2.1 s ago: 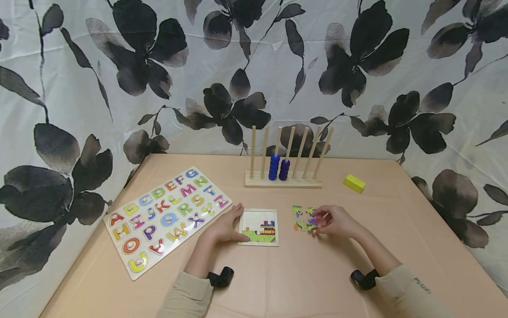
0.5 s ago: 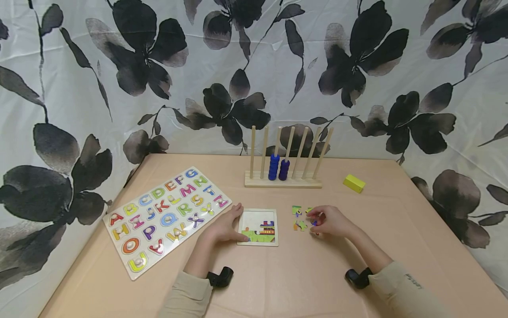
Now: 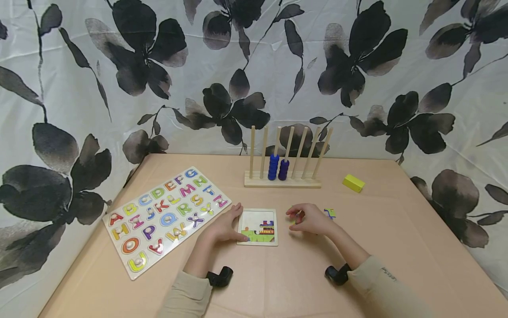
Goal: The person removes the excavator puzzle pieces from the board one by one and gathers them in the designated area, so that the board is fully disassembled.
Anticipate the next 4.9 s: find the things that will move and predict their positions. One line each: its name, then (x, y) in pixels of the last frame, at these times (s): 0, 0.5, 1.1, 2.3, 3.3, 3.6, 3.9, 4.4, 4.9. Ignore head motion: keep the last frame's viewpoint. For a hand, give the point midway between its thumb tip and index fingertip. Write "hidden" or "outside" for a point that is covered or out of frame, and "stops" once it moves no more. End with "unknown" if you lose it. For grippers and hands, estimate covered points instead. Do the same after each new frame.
purple excavator cab puzzle piece: (268, 225) (268, 225) (268, 224) (274, 222) (320, 221) (330, 223) stops
right hand: (287, 223) (269, 225) (265, 229) (274, 226) (322, 225) (331, 227) stops

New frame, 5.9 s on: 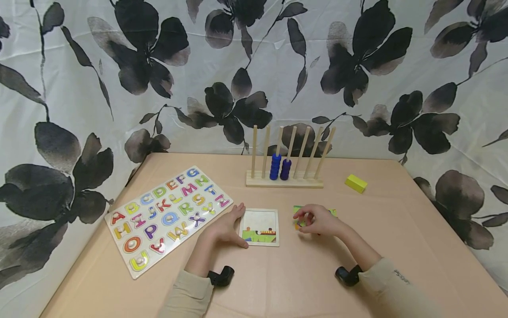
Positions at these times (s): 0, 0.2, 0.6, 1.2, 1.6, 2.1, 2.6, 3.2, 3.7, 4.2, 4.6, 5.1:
green and blue corner puzzle piece: (248, 236) (248, 236) (248, 236) (248, 236) (248, 232) (249, 232) (249, 232) (249, 232) (259, 231) (280, 235) (295, 240) (302, 245)
right hand: (296, 227) (287, 226) (269, 226) (248, 230) (248, 233) (249, 233) (249, 233) (249, 233) (259, 232) (281, 236) (297, 241) (304, 247)

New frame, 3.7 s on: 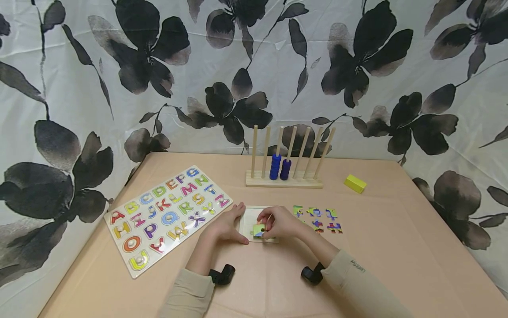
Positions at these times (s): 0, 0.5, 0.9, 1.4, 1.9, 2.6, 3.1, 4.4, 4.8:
green and blue corner puzzle piece: (259, 231) (280, 235) (295, 240) (301, 245) stops
right hand: (259, 231) (281, 236) (296, 241) (303, 247) (302, 247) (281, 240) (264, 236) (260, 237) (260, 237)

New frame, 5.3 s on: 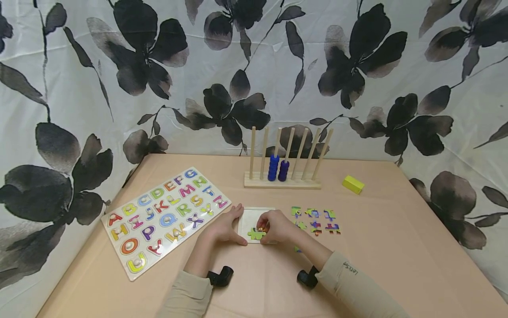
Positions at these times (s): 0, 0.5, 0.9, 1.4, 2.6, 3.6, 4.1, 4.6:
green edge puzzle piece with tabs: (256, 235) (258, 232) (271, 231) (291, 231) (320, 245) (318, 249) stops
right hand: (258, 238) (261, 235) (272, 233) (294, 235) (321, 249) (313, 243) (293, 238) (273, 233)

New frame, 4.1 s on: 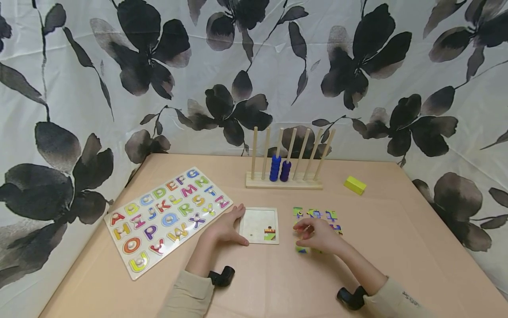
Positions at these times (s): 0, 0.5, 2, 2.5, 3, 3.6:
green and orange corner puzzle piece: (270, 234) (270, 234) (269, 235) (270, 234) (291, 235) hidden
right hand: (295, 239) (275, 233) (267, 237) (269, 236) (290, 237) unknown

